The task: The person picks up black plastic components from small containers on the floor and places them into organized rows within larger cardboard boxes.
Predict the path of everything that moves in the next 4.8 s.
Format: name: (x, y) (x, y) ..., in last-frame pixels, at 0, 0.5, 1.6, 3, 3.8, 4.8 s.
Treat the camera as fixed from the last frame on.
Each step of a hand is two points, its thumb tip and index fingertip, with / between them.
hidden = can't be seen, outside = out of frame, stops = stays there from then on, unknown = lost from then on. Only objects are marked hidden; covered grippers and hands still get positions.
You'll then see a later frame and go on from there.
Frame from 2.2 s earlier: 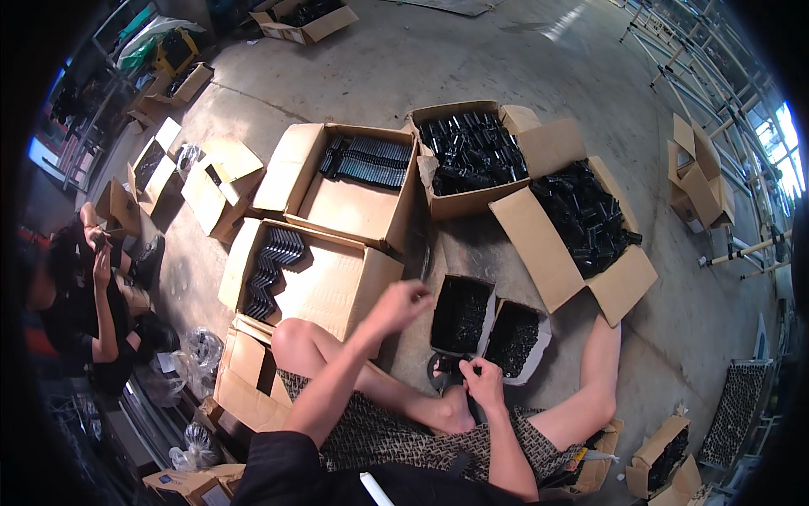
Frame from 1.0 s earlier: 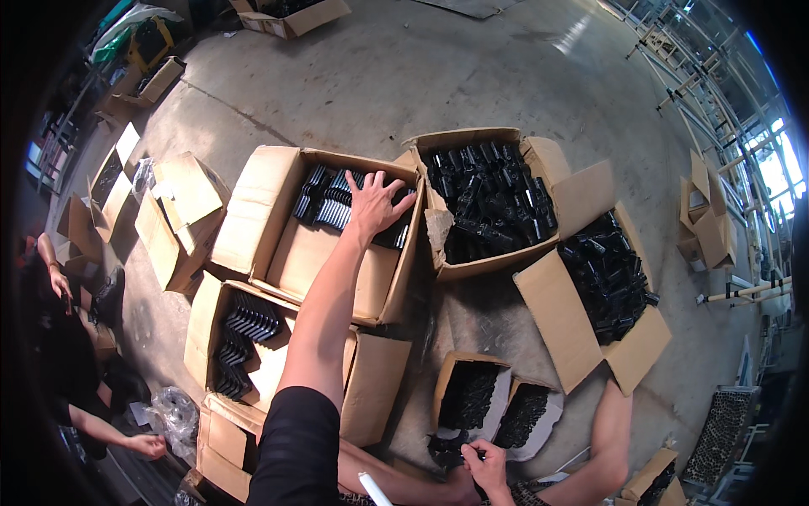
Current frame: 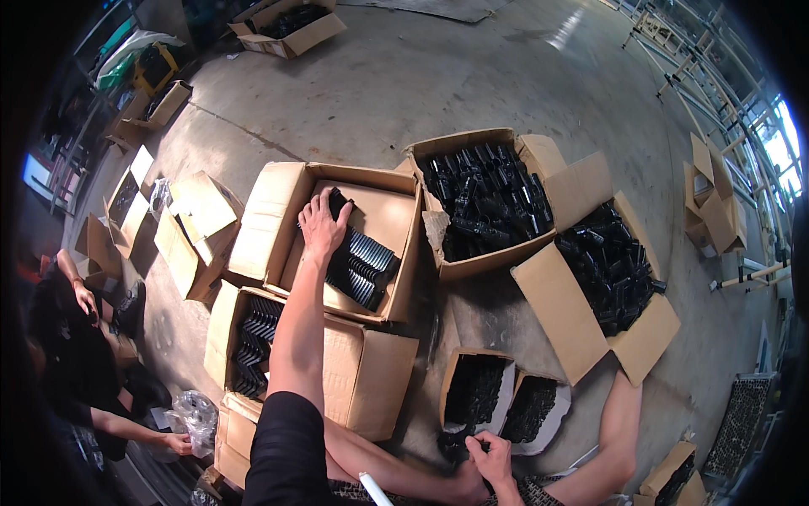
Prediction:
row of nested black angle brackets: (354, 257) (347, 272) (346, 275) (342, 283) stops
black angle bracket: hidden hidden hidden (357, 221) (465, 447) (441, 419)
black pipe joint clamp: (455, 444) (452, 439) (453, 441) (484, 440) (468, 458) (447, 427)
left hand: (347, 206)/(327, 190) (338, 242)/(316, 219) (325, 260)/(319, 240) (354, 220)/(348, 218) (464, 460)/(471, 439) (442, 433)/(440, 407)
right hand: (467, 440)/(471, 446) (465, 439)/(466, 445) (463, 441)/(464, 446) (502, 430)/(487, 443) (487, 432)/(468, 453) (463, 386)/(462, 387)

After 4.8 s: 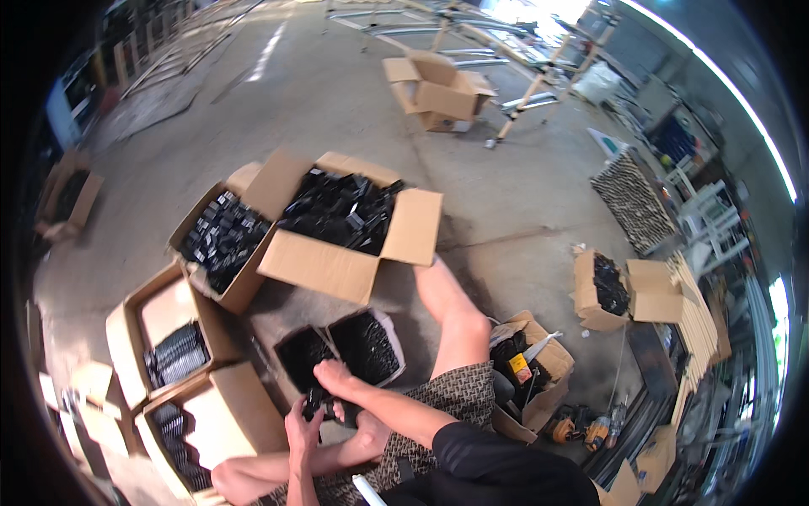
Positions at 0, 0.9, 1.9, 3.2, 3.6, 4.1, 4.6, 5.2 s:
black angle bracket: (312, 404) (332, 398) (320, 388) (318, 397) (318, 403) (321, 399) (325, 381) (321, 382)
black pipe joint clamp: (322, 406) (339, 401) (335, 389) (324, 411) (322, 415) (328, 413) (337, 391) (335, 393)
left hand: (321, 412)/(305, 396) (345, 410)/(323, 390) (323, 398)/(312, 386) (338, 399)/(323, 391) (332, 395)/(336, 396) (315, 395)/(329, 397) (325, 385)/(314, 374) (326, 394)/(310, 380)
right hand: (322, 374)/(324, 375) (345, 399)/(338, 390) (342, 391)/(330, 386) (325, 391)/(330, 394) (342, 365)/(342, 368) (350, 367)/(348, 364) (344, 387)/(340, 380) (336, 386)/(335, 382)

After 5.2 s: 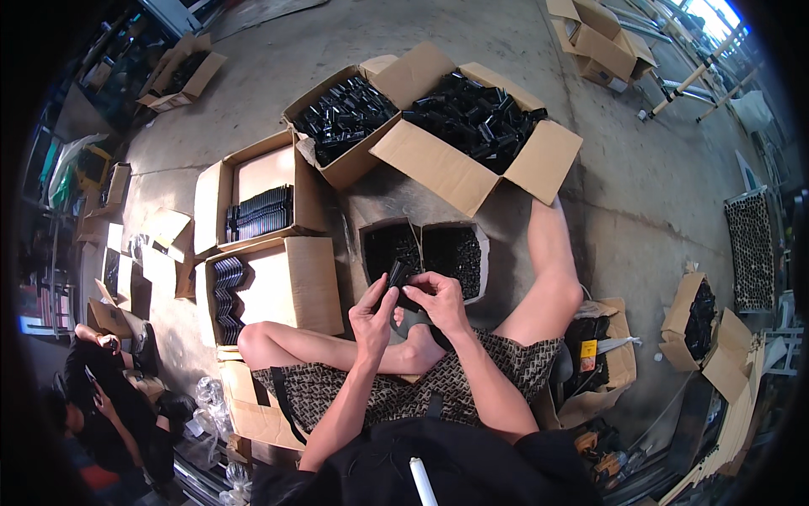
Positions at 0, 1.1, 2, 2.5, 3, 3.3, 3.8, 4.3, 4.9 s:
black angle bracket: (394, 278) (390, 284) (392, 322) (379, 318) (377, 301) (380, 305) (379, 288) (388, 289) (390, 292)
black pipe joint clamp: (404, 295) (400, 301) (406, 322) (397, 321) (390, 308) (389, 307) (396, 296) (396, 303) (401, 302)
left hand: (394, 292)/(385, 273) (387, 297)/(382, 283) (399, 351)/(390, 313) (379, 328)/(369, 305) (377, 318)/(367, 294) (389, 312)/(376, 288) (385, 299)/(373, 284) (384, 300)/(378, 287) (384, 306)/(377, 296)
right hand: (408, 288)/(410, 283) (401, 292)/(401, 293) (402, 304)/(402, 315) (401, 274)/(407, 275) (401, 273)/(396, 266) (390, 295)/(387, 285) (413, 305)/(406, 294) (400, 305)/(395, 295) (399, 312)/(394, 303)

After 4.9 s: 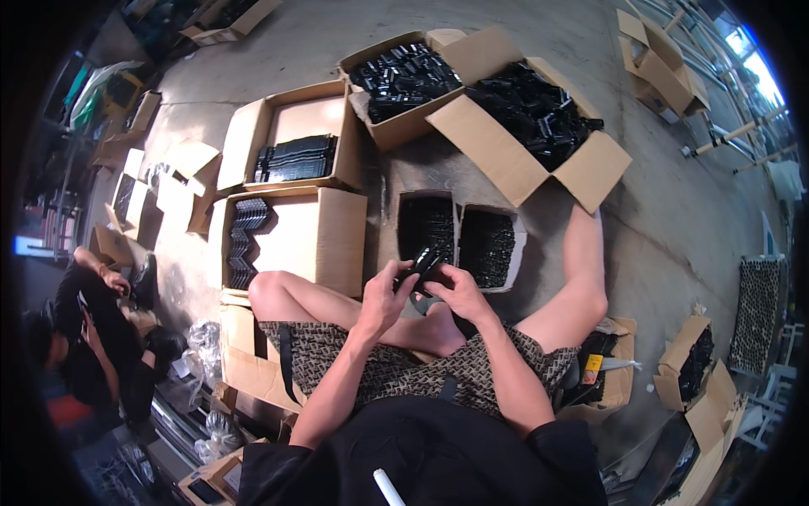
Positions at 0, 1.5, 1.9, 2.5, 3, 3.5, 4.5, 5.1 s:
black angle bracket: (421, 264) (402, 266) (401, 266) (402, 263) (415, 259) stops
black pipe joint clamp: (430, 276) (412, 285) (411, 286) (411, 285) (427, 276) stops
left hand: (413, 277)/(406, 265) (396, 267)/(396, 267) (399, 270)/(395, 266) (402, 269)/(398, 264) (413, 263)/(407, 258) stops
right hand: (425, 286)/(422, 276) (478, 268)/(481, 257) (474, 267)/(478, 262) (412, 267)/(413, 262) (427, 258)/(426, 257) (435, 250)/(433, 257) (431, 254)/(431, 258) (429, 257)/(430, 259)

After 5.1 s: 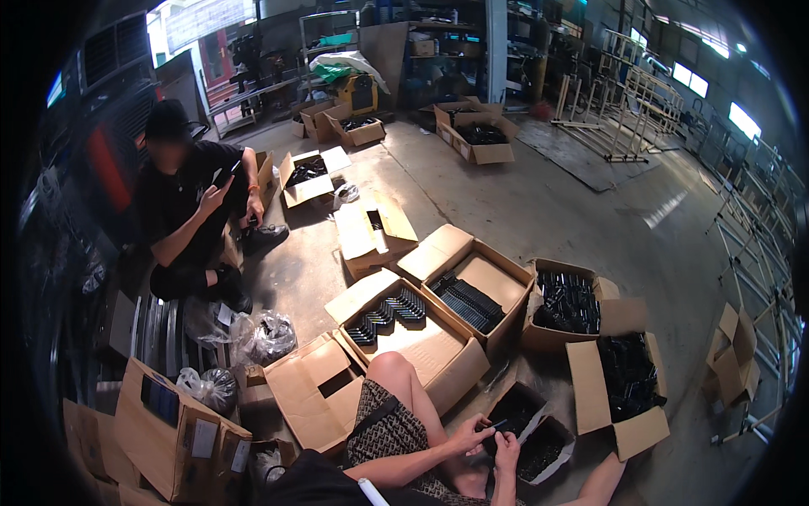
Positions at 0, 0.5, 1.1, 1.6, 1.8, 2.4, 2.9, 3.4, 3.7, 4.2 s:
black angle bracket: (493, 428) (483, 425) (460, 304) (502, 382) (499, 390) (498, 395) (500, 397) (499, 397) (497, 398) (484, 402)
black pipe joint clamp: (490, 443) (484, 440) (462, 331) (499, 405) (496, 412) (493, 417) (494, 419) (494, 419) (492, 420) (481, 425)
left hand: (493, 429)/(488, 424) (487, 424)/(481, 418) (453, 311)/(449, 306) (491, 396)/(488, 383) (489, 402)/(488, 389) (490, 409)/(487, 395) (491, 410)/(489, 396) (489, 411)/(488, 397) (488, 411)/(485, 397) (480, 409)/(476, 399)
right hand: (498, 433)/(497, 434) (496, 429)/(492, 431) (514, 415)/(510, 415) (508, 400)/(507, 396) (502, 405)/(502, 401) (503, 411)/(501, 407) (502, 414)/(502, 408) (501, 415)/(502, 407) (499, 413)/(499, 408) (494, 420)/(496, 414)

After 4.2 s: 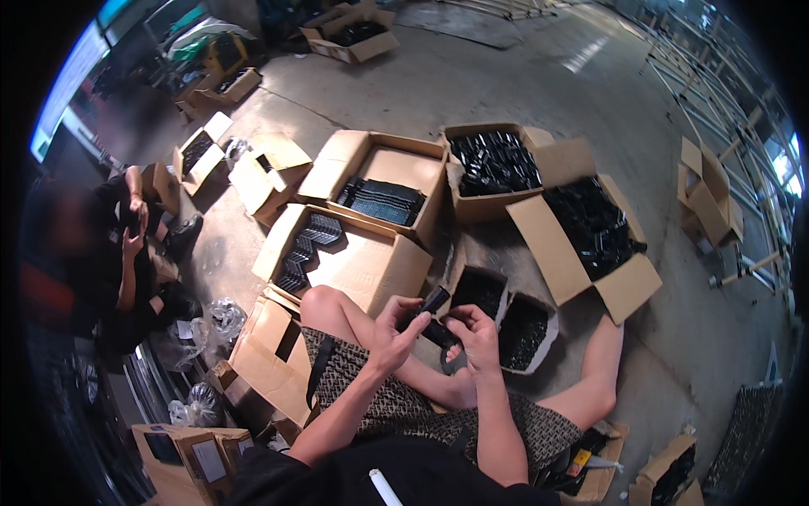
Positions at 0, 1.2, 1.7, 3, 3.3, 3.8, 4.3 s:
black angle bracket: (430, 305) (439, 353) (450, 367) (438, 332) (431, 329) (435, 331) (431, 338)
black pipe joint clamp: (436, 331) (451, 357) (460, 381) (436, 351) (422, 346) (420, 342) (431, 347)
left hand: (426, 315)/(420, 305) (444, 362)/(441, 338) (450, 387)/(458, 355) (435, 343)/(429, 332) (428, 341)/(422, 327) (431, 346)/(426, 326) (438, 350)/(432, 320)
right hand: (450, 321)/(451, 313) (452, 343)/(453, 339) (461, 376)/(461, 370) (518, 303)/(518, 301) (475, 324)/(476, 321) (473, 329)/(477, 325) (444, 334)/(444, 323)

